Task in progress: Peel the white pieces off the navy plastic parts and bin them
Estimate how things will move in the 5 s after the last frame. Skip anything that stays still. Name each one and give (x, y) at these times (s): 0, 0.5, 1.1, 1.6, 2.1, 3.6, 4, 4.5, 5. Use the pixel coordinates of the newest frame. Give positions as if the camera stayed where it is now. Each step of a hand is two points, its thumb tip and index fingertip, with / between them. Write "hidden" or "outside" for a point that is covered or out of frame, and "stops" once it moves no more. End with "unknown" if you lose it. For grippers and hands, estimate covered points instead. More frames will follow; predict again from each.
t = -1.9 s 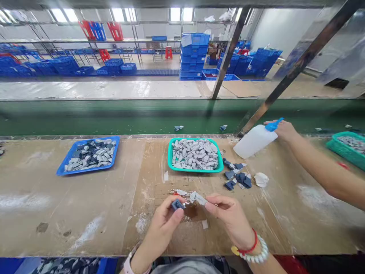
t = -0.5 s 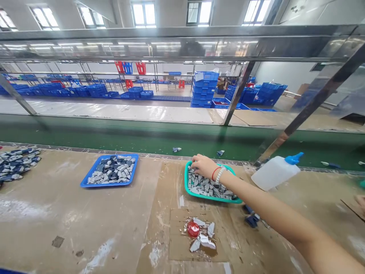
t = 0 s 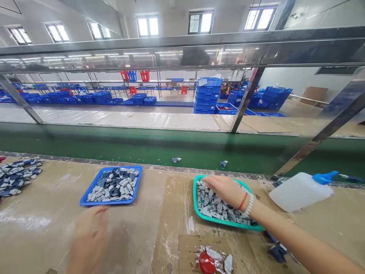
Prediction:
navy plastic part: (176, 160) (178, 157) (170, 241) (230, 273) outside hidden hidden hidden hidden
small white plastic piece: hidden (259, 255) outside (249, 270) outside hidden hidden hidden hidden
navy plastic part: (224, 164) (224, 164) (224, 164) (224, 164) (224, 164) (224, 164) (171, 158) (172, 152) outside
small white plastic piece: hidden hidden hidden hidden hidden hidden (223, 212) (258, 256) outside
left hand: (135, 189)/(135, 187) (186, 152)/(183, 147) (171, 240)/(169, 238) outside/(237, 265) outside (90, 233)/(96, 225) (169, 164)/(171, 160) (170, 154)/(167, 151) (168, 270)/(166, 255)
right hand: (207, 184)/(204, 185) (269, 265)/(268, 263) outside outside/(251, 271) outside (199, 188)/(201, 184) (224, 216)/(222, 215) (268, 269)/(262, 271) outside

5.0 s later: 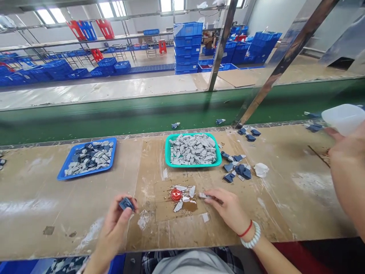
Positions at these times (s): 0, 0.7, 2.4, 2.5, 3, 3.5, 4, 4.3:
navy plastic part: (126, 203) (168, 208) hidden hidden hidden hidden hidden hidden
small white plastic piece: (202, 196) (195, 197) hidden hidden hidden hidden hidden hidden
navy plastic part: (176, 125) (176, 125) (176, 125) (176, 125) (133, 124) (131, 146) (146, 212) (161, 203)
small white plastic piece: hidden hidden hidden hidden (200, 151) (211, 195) (193, 206) (198, 200)
left hand: (129, 207)/(131, 200) (175, 207)/(177, 199) (78, 193)/(84, 189) (92, 179)/(97, 177) (144, 117)/(142, 113) (134, 154)/(134, 153) (145, 209)/(152, 208) (161, 204)/(168, 203)
right hand: (206, 196)/(203, 196) (200, 202)/(197, 199) (168, 143)/(170, 139) (167, 143)/(170, 139) (198, 147)/(193, 150) (211, 198)/(208, 194) (199, 210)/(195, 209) (201, 203)/(198, 201)

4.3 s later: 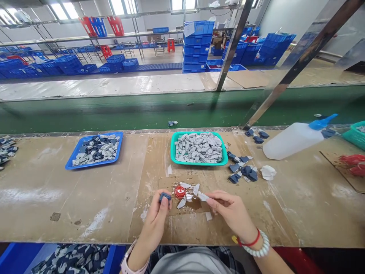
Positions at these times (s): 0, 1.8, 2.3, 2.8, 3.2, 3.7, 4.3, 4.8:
navy plastic part: (173, 123) (173, 123) (143, 120) (142, 114) (150, 177) (185, 205) (154, 214) hidden
small white plastic piece: hidden hidden (199, 161) (199, 196) (201, 193) (189, 204) (162, 217) hidden
right hand: (206, 199)/(202, 198) (172, 143)/(174, 144) (202, 164)/(201, 161) (206, 202)/(200, 200) (206, 198)/(202, 196) (199, 212)/(191, 210) (199, 222)/(187, 218) (182, 143)/(180, 141)

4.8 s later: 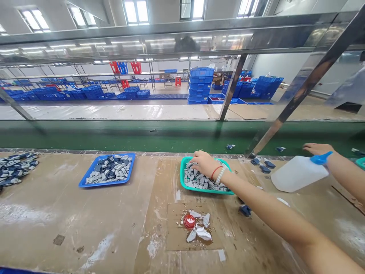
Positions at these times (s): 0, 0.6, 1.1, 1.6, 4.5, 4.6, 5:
navy plastic part: (230, 147) (230, 147) (212, 145) (195, 142) hidden hidden hidden
small white plastic piece: hidden hidden (219, 217) (218, 225) hidden hidden hidden
navy plastic part: (281, 149) (281, 149) hidden hidden (226, 142) (223, 140) (207, 133)
right hand: (194, 167)/(192, 165) (191, 165)/(189, 166) (226, 221)/(217, 213) (226, 233)/(219, 226) unknown

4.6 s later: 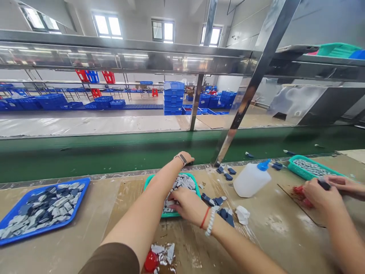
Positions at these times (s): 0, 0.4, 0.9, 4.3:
navy plastic part: (190, 156) (167, 153) outside hidden
small white plastic piece: hidden (196, 244) outside hidden
left hand: (194, 162)/(193, 159) (168, 159)/(167, 156) outside (189, 156)/(187, 151)

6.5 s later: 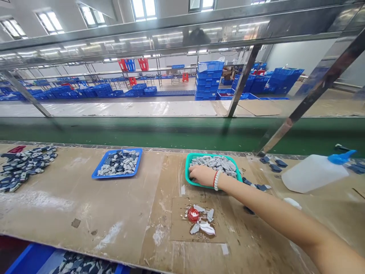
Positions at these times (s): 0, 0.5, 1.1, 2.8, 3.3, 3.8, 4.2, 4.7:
small white plastic piece: hidden (207, 180) (237, 216) (203, 224) hidden hidden hidden hidden
navy plastic part: hidden hidden hidden (224, 150) (224, 150) (224, 150) (214, 147) (202, 144)
right hand: (195, 179)/(194, 181) (212, 185)/(204, 182) (246, 224)/(236, 223) (213, 239)/(201, 238) (211, 176)/(207, 177) (205, 171)/(204, 173) (203, 168)/(203, 171) (225, 221)/(220, 219)

